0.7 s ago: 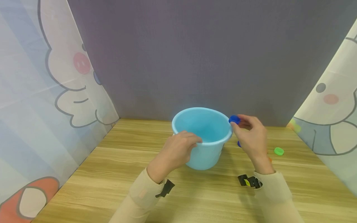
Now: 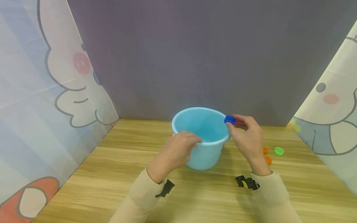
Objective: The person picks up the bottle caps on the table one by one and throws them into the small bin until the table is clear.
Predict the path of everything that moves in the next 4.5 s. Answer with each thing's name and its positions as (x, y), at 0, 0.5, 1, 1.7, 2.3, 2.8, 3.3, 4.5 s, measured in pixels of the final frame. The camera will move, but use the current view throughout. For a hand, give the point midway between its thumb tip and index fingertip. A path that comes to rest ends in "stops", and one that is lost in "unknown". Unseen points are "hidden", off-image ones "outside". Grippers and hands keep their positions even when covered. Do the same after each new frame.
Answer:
blue bottle cap: (230, 120) (227, 120) (224, 122) (220, 118) (217, 117) (215, 116) hidden hidden
right hand: (233, 121) (229, 122) (226, 123) (221, 120) (218, 118) (216, 116) (217, 114) (226, 117)

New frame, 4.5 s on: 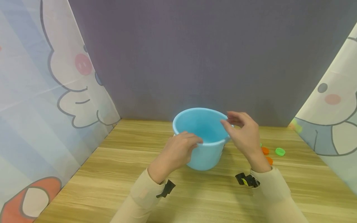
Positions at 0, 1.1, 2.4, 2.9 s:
right hand: (227, 118) (240, 122) (256, 121) (254, 124)

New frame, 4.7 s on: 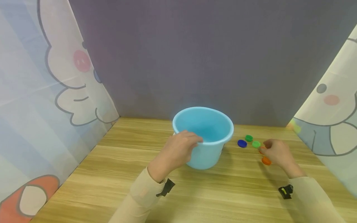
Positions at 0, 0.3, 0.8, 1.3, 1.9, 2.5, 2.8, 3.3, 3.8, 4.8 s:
orange bottle cap: (266, 160) (266, 160) (266, 160) (266, 159) (266, 160) (264, 156) (262, 155) (258, 151) (252, 148) (243, 142)
right hand: (266, 149) (270, 153) (272, 161) (272, 166) (272, 166) (268, 164) (266, 162) (261, 155) (255, 151) (246, 145)

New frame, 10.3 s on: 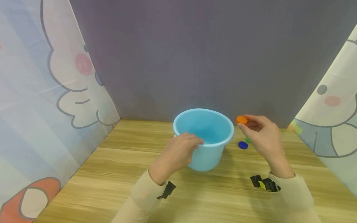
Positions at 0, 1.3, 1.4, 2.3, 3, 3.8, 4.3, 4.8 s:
orange bottle cap: (242, 120) (222, 117) (221, 117) (211, 117) hidden hidden hidden hidden
right hand: (244, 122) (224, 118) (222, 118) (212, 117) (214, 117) (221, 117) (232, 117) (240, 122)

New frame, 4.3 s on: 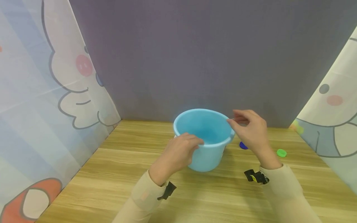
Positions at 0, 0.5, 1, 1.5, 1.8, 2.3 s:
right hand: (232, 117) (241, 122) (248, 125) (253, 125) (257, 124) (264, 123)

